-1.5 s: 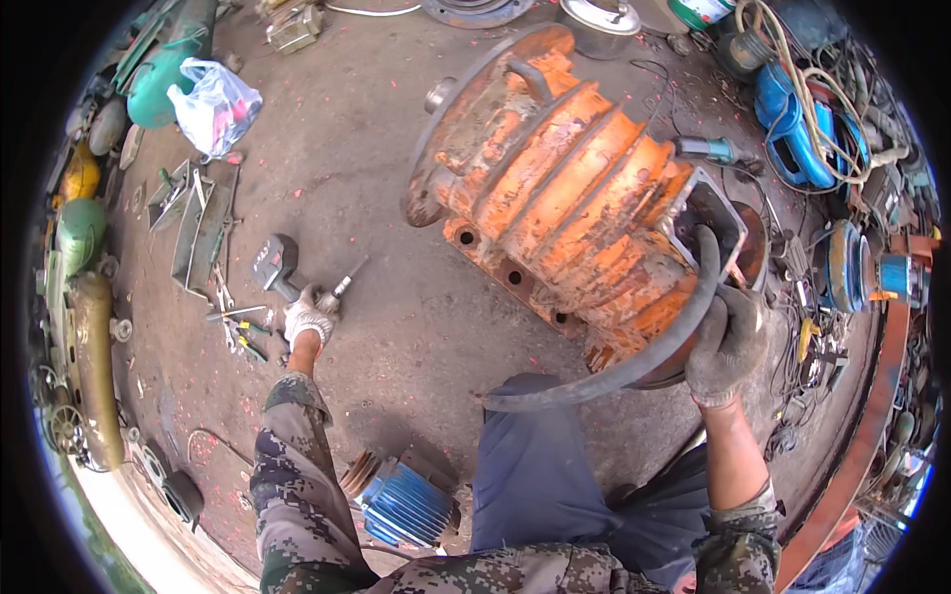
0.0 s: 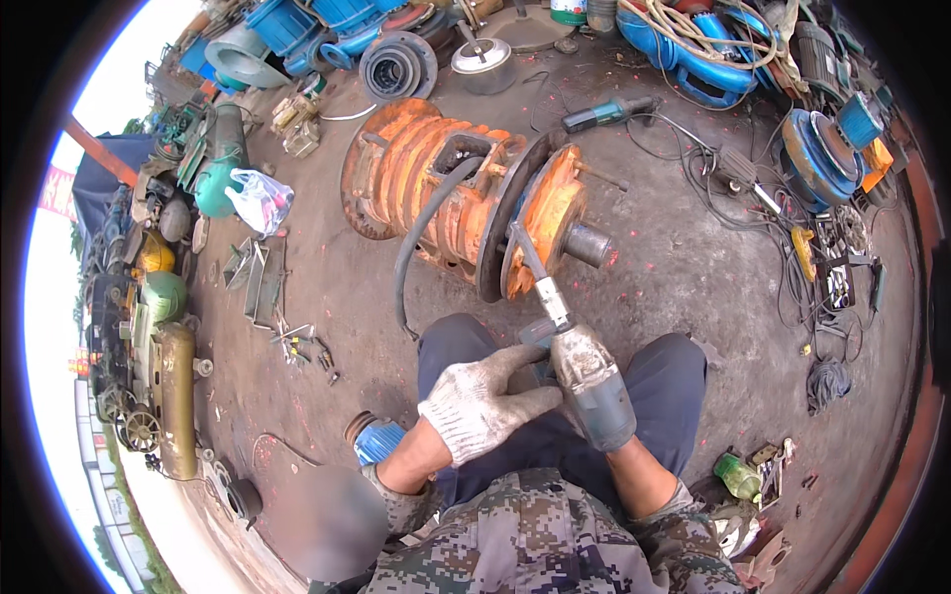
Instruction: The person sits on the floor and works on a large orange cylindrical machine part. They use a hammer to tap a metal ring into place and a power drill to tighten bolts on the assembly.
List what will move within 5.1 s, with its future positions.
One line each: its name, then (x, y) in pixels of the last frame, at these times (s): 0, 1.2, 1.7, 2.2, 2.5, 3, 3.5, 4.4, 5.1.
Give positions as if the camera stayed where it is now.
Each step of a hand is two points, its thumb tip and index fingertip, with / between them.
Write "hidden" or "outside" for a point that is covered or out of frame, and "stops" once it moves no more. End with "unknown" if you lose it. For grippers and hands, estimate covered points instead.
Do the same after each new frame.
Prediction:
cordless impact wrench: (591, 386) (584, 335) (576, 334) (576, 325) (576, 325) (564, 320) (555, 321) (570, 338) (709, 297)
hex bit socket: (538, 275) (562, 281) (564, 280) (567, 277) (568, 280) (570, 277) (569, 275) (585, 275) (740, 231)
left hand: (541, 392)/(521, 338) (517, 270)/(475, 243) (517, 273)/(478, 245) (518, 271)/(480, 243) (518, 271)/(482, 244) (520, 272)/(482, 246) (519, 272)/(483, 245) (518, 271)/(482, 243) (514, 271)/(468, 240)
right hand: (544, 380)/(552, 339) (597, 352)/(594, 329) (600, 347)/(593, 324) (601, 342)/(602, 321) (597, 345)/(600, 319) (598, 334)/(600, 317) (598, 337)/(594, 318) (612, 342)/(609, 323) (744, 272)/(733, 262)

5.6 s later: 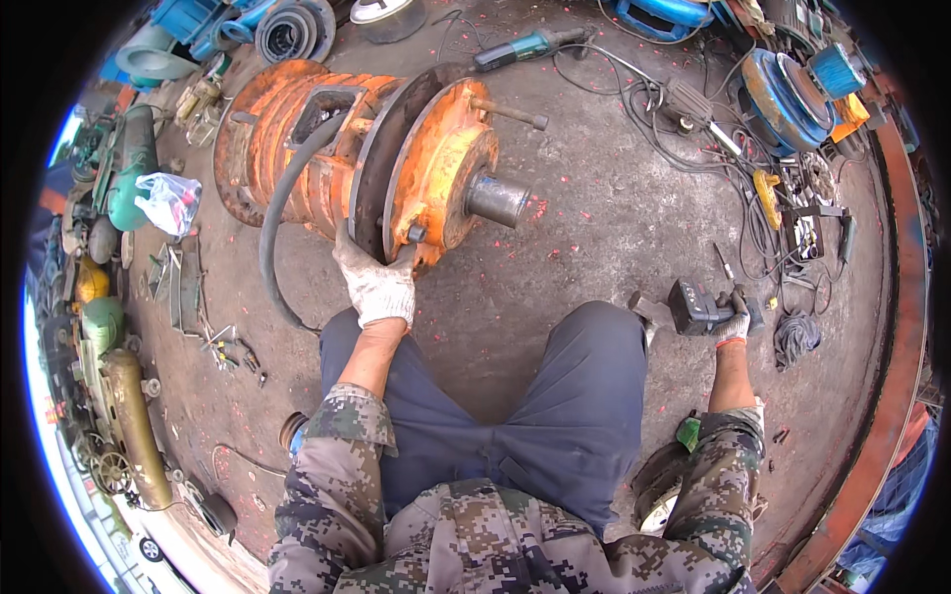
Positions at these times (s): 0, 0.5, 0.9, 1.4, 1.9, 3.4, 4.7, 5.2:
cordless impact wrench: (713, 310) (731, 341) (713, 337) stops
metal-handled sledge hammer: (651, 318) (651, 318) (670, 332) (641, 309) (713, 281) (453, 306) (475, 305) (492, 293)
left hand: (413, 242)/(346, 219) (420, 235)/(354, 212) (431, 229)/(364, 205) (418, 237)/(354, 214) (427, 238)/(368, 215) (437, 235)/(398, 219) (430, 239)/(386, 222) (428, 237)/(389, 225)
right hand: (734, 291)/(732, 289) (730, 340)/(724, 337) (645, 351)/(651, 348) (618, 343)/(622, 342) (706, 288)/(723, 282) (482, 280)/(485, 286) (475, 294)/(481, 294) (481, 288)/(487, 289)

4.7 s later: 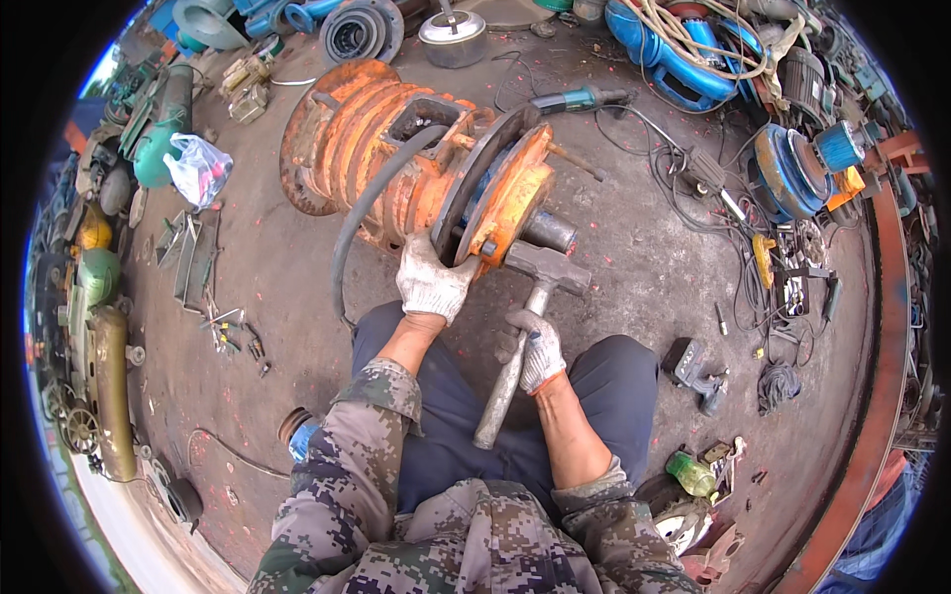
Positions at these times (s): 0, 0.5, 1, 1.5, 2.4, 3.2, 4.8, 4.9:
metal-handled sledge hammer: (529, 318) (539, 309) (551, 339) (536, 337) (542, 343) stops
left hand: (477, 257)/(439, 234) (475, 256)/(439, 237) (469, 250)/(426, 228) (470, 251)/(429, 228) (439, 253)/(386, 243) (474, 260)/(437, 239) (475, 260)/(444, 234) (476, 259)/(444, 233)
right hand: (511, 313)/(515, 314) (521, 308)/(525, 309) (546, 318)/(551, 326) (542, 310)/(539, 317) (656, 288)/(662, 286) (489, 256)/(502, 246) stops

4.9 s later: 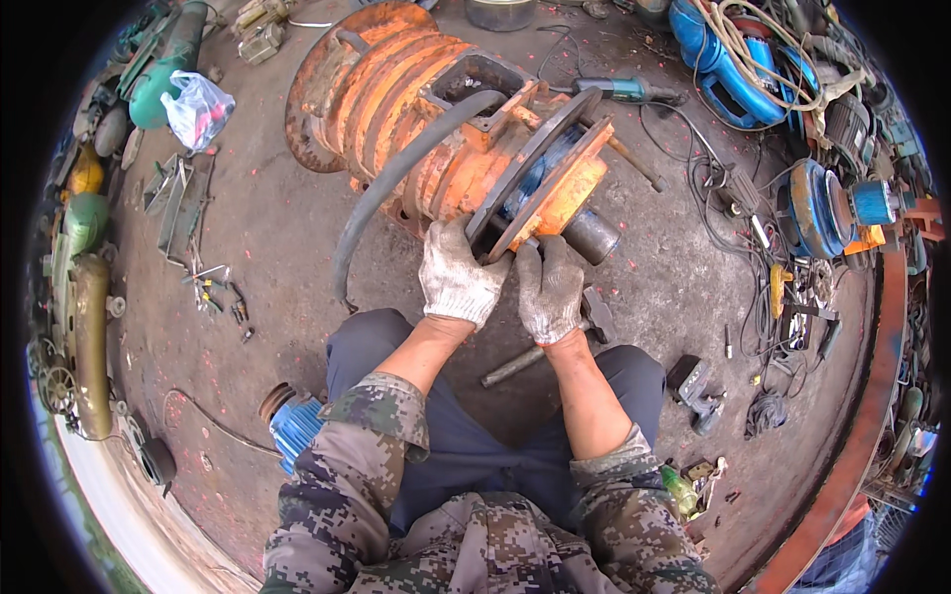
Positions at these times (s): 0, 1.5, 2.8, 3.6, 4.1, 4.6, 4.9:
cordless impact wrench: (695, 394) (695, 394) (686, 396) (674, 352) (592, 359) (597, 346) (596, 338)
hex bit socket: (728, 340) (556, 263) (563, 271) stops
left hand: (500, 250)/(469, 216) (500, 251)/(464, 216) (484, 250)/(439, 217) (504, 246)/(467, 222) (504, 246)/(464, 218) (502, 247)/(464, 217) (509, 249)/(473, 219)
right hand: (521, 250)/(532, 243) (565, 282)/(572, 270) (696, 399)/(678, 394) (702, 350)/(705, 318) (585, 362)/(585, 346) (583, 349)/(582, 332) (578, 348)/(585, 320)

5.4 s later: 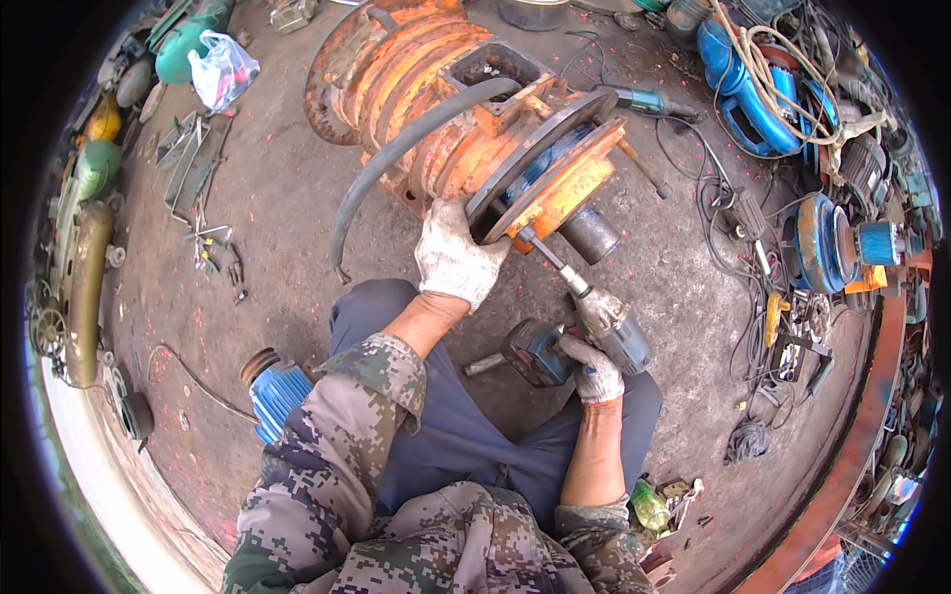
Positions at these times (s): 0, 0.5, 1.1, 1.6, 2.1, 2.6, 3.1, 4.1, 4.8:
cordless impact wrench: (582, 339) (582, 338) (582, 340) (582, 339) (596, 338) (704, 344) (675, 400) stops
metal-handled sledge hammer: (487, 362) (487, 362) (487, 362) (487, 362) (487, 362) (487, 362) (487, 362) (625, 332) (592, 282)
hex bit socket: (559, 264) (558, 265) (559, 267) (558, 266) (557, 261) (736, 274) (708, 358) stops
left hand: (504, 238)/(473, 204) (505, 239)/(473, 205) (505, 239)/(474, 205) (505, 238)/(474, 207) (505, 236)/(465, 203) (509, 237)/(482, 181) (595, 136)/(582, 93) (581, 155)/(562, 121) (562, 169)/(547, 129)
right hand: (568, 341)/(571, 323) (565, 342)/(571, 323) (566, 342)/(571, 325) (565, 340)/(569, 324) (567, 338)/(582, 313) (715, 317)/(712, 309) (677, 389)/(681, 386) (612, 321)/(606, 326) (605, 244)/(593, 256)

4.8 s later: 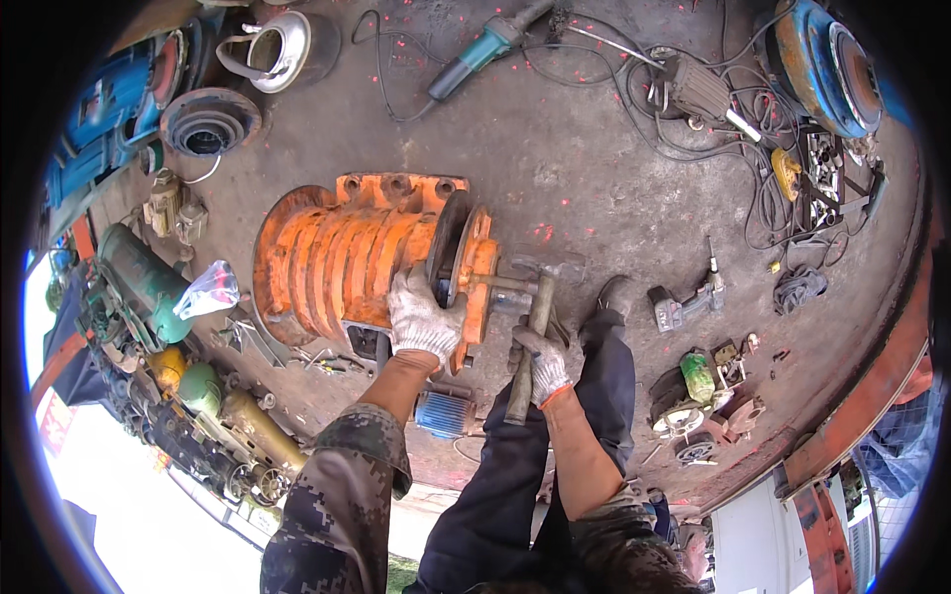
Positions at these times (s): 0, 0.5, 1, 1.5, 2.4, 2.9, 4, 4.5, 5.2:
metal-handled sledge hammer: (536, 324) (519, 314) (517, 314) (577, 312) (516, 312) (517, 315) (543, 256) (533, 260) (531, 261)
left hand: (458, 297)/(426, 269) (448, 301)/(422, 273) (450, 301)/(418, 269) (450, 303)/(419, 270) (446, 301)/(415, 268) (448, 299)/(416, 268) (474, 316)/(433, 275) stops
right hand: (517, 332)/(521, 325) (502, 326)/(505, 318) (503, 326)/(507, 317) (553, 312)/(557, 308) (503, 333)/(507, 329) (511, 338)/(514, 332) (531, 250)/(526, 264) (518, 252)/(516, 258) (510, 255)/(506, 263)

